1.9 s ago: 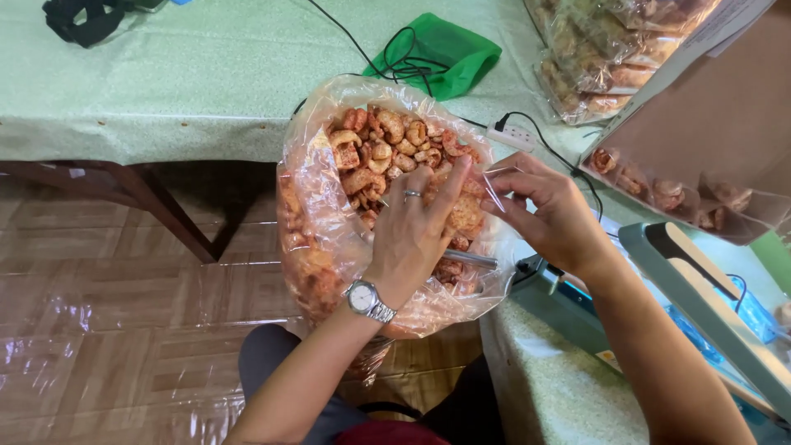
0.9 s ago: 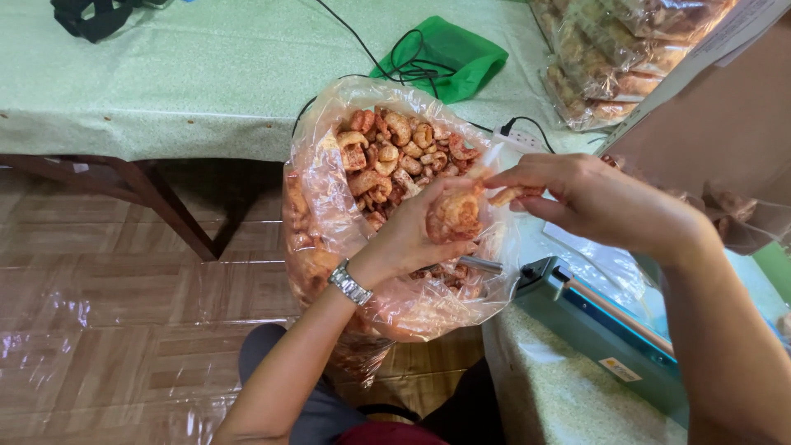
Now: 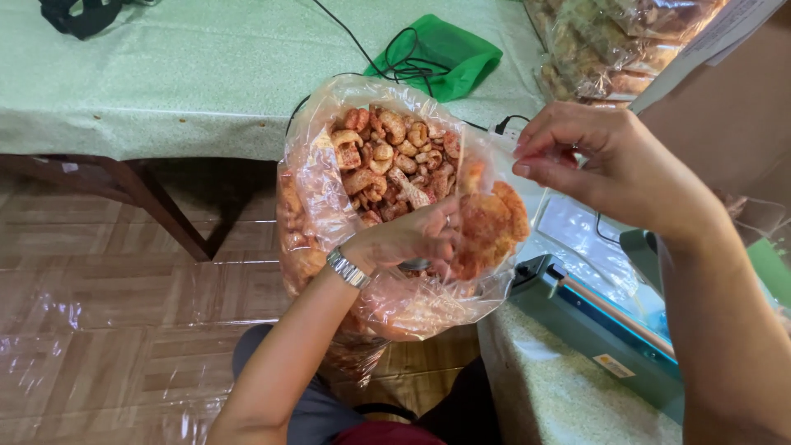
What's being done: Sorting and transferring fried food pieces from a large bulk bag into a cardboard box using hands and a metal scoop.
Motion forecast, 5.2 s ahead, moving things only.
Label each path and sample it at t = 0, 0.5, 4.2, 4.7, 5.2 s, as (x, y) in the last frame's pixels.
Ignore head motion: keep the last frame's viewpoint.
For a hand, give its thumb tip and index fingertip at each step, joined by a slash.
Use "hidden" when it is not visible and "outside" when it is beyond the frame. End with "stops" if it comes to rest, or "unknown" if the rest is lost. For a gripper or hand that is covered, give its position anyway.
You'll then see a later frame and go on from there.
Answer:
small clear bag of pork rinds: (487, 216) (522, 231) hidden hidden hidden
small clear plastic bag: hidden hidden hidden (573, 118) (524, 133)
left hand: (449, 250)/(483, 188) (534, 281)/(538, 193) (547, 215)/(539, 214) (547, 186)/(549, 191) (395, 117)/(387, 107)
right hand: (523, 172)/(521, 169) (566, 239)/(558, 202) unknown

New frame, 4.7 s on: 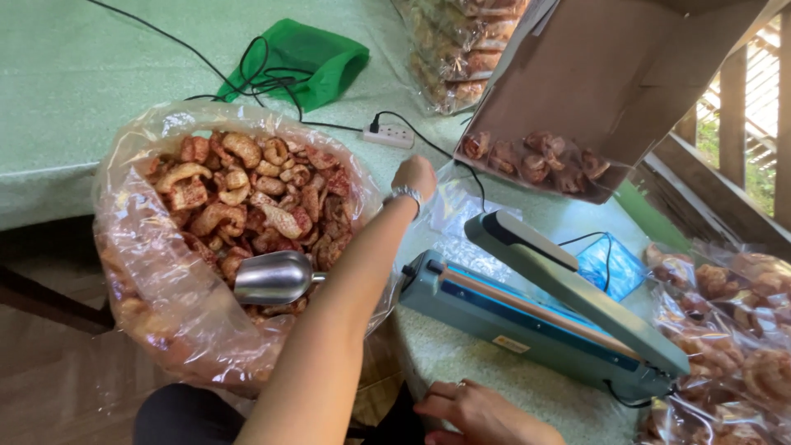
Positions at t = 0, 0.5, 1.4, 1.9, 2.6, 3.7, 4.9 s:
small clear plastic bag: (435, 105) (379, 131) (170, 227) (244, 209) (258, 220) (267, 215) (244, 207)
pale pork rind piece: (279, 219) (279, 219) (285, 203) (283, 217) (267, 236) hidden (236, 234)
left hand: (429, 176)/(433, 180) (211, 143)/(201, 134) (179, 228)/(180, 225) (262, 214)/(262, 210) (277, 222)/(276, 216) (268, 208)/(271, 205) (236, 190)/(236, 186)
right hand: (422, 436)/(416, 416) (345, 304)/(336, 295) (297, 230)/(305, 211) (324, 230)/(320, 217) (304, 237)/(299, 231) (283, 237)/(289, 232) (278, 210)/(257, 164)

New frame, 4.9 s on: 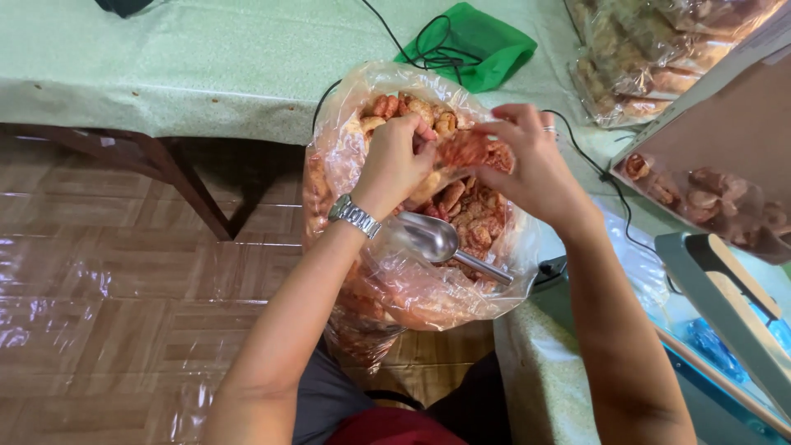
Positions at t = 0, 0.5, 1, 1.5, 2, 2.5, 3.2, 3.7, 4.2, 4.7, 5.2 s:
small clear plastic bag: (442, 167) (441, 168) (451, 177) (460, 167) (467, 172) (467, 179) (450, 173) (452, 172) (398, 158) (392, 152) (416, 157)
reddish pork rind piece: (462, 150) (457, 152) (460, 180) (470, 163) (466, 168) (462, 174) (451, 166) (439, 185) (391, 180) hidden hidden
left hand: (434, 150)/(435, 147) (441, 141)/(441, 137) (454, 157)/(451, 155) (464, 165)/(456, 159) (488, 199)/(486, 192) (459, 210)/(422, 139) (438, 176)/(433, 168) (491, 238)/(408, 132) (421, 212)/(388, 149) (416, 218)/(402, 162) (422, 230)/(420, 171)
right hand: (477, 177)/(477, 132) (456, 168)/(463, 138) (465, 201)/(457, 163) (467, 175)/(465, 143) (465, 174)/(470, 135) (475, 165)/(485, 164) (488, 193)/(489, 178) (486, 158)/(484, 128) (504, 135)/(495, 117) (449, 195)/(456, 189) (514, 145)/(510, 132)

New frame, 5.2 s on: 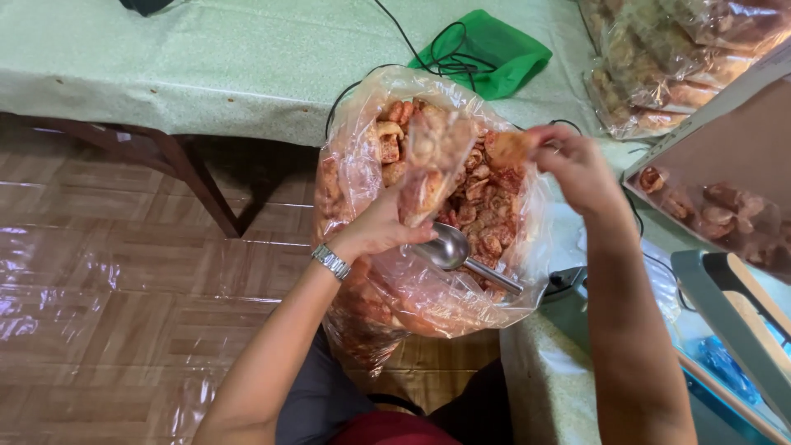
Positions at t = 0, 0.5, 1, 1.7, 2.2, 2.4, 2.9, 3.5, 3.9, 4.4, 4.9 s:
small clear plastic bag: (433, 167) (461, 199) (456, 223) (464, 214) (439, 159) (419, 154) (434, 182) (464, 207) (489, 193) (727, 144) (697, 188)
golden pork rind piece: (509, 148) (496, 187) (460, 233) (461, 228) hidden hidden hidden hidden hidden hidden hidden
small round pork rind piece: hidden hidden hidden hidden hidden hidden (493, 153) (477, 217) hidden hidden hidden
left hand: (436, 240)/(435, 180) (433, 262)/(454, 203) (437, 235)/(462, 218) (454, 238)/(486, 215) (463, 213)/(454, 163) (443, 213)/(421, 150) (443, 236)/(437, 172) (458, 260)/(472, 196) (497, 238)/(495, 177) (556, 261)/(551, 188) (568, 267)/(576, 235)
right hand: (531, 157)/(528, 144) (525, 191)/(516, 179) (484, 222)/(470, 222) (496, 191)/(496, 197) (515, 175)/(507, 160) (480, 216)/(473, 214) (513, 150)/(504, 144) (479, 194)/(464, 190) (514, 171)/(506, 167) outside (697, 216)/(693, 220)

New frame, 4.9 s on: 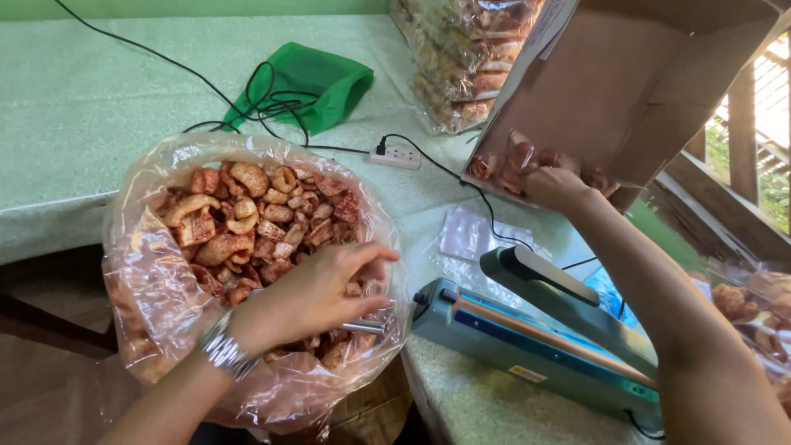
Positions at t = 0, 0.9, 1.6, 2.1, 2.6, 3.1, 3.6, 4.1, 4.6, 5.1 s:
small clear plastic bag: hidden hidden (289, 131) outside (25, 303) (70, 310) (14, 285) (18, 265) (115, 293) (281, 265)
metal scoop: (352, 324) (352, 324) (278, 317) (309, 257) (293, 265) (293, 292) (287, 288) (263, 279) (266, 254) (311, 275)
curled pork rind chunk: hidden hidden hidden hidden hidden hidden (274, 281) (276, 265) (286, 236) (305, 272)
left hand: (387, 307)/(393, 266) (439, 241)/(442, 251) (223, 176)/(219, 168) outside outside (27, 308)/(48, 276) outside outside (104, 269)/(99, 257) (270, 256)/(290, 240)
right hand: (529, 186)/(528, 189) outside/(526, 424) (340, 327)/(341, 312) (332, 240)/(342, 237) (324, 257)/(317, 250) (322, 290)/(312, 284) (323, 278)/(312, 277) (317, 279)/(303, 269) (330, 262)/(319, 236) (359, 286)/(353, 266)

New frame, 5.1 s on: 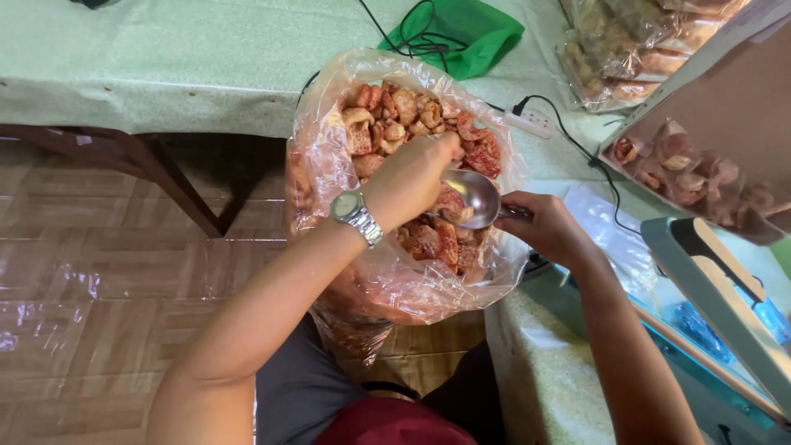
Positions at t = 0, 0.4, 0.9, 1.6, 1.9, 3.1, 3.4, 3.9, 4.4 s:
small clear plastic bag: (442, 185) (440, 186) (455, 183) (400, 175) (404, 175) (431, 210) (422, 219) (418, 214) (425, 220)
metal scoop: (470, 200) (494, 192) (494, 178) (451, 195) stops
curled pork rind chunk: (450, 200) (492, 196) (450, 191) (395, 184) (397, 184) hidden hidden hidden hidden
long reddish pork rind strip: (446, 244) (446, 244) (446, 244) (446, 244) (445, 236) (443, 226) (449, 222) (483, 191) (458, 205)
left hand: (435, 175)/(457, 165) (433, 165)/(441, 180) (458, 166)/(451, 169) (390, 140)/(391, 143) (401, 146)/(399, 147) (430, 203)/(431, 207) (420, 196)/(419, 196) (425, 203)/(444, 167) (436, 226)/(434, 209)
right hand: (497, 226)/(494, 207) (541, 222)/(537, 210) (542, 182)/(551, 202) (486, 214)/(477, 195) (457, 266)/(455, 254) (455, 213)/(453, 207) (475, 215)/(467, 208) (512, 188)/(515, 181) (471, 220)/(468, 175)

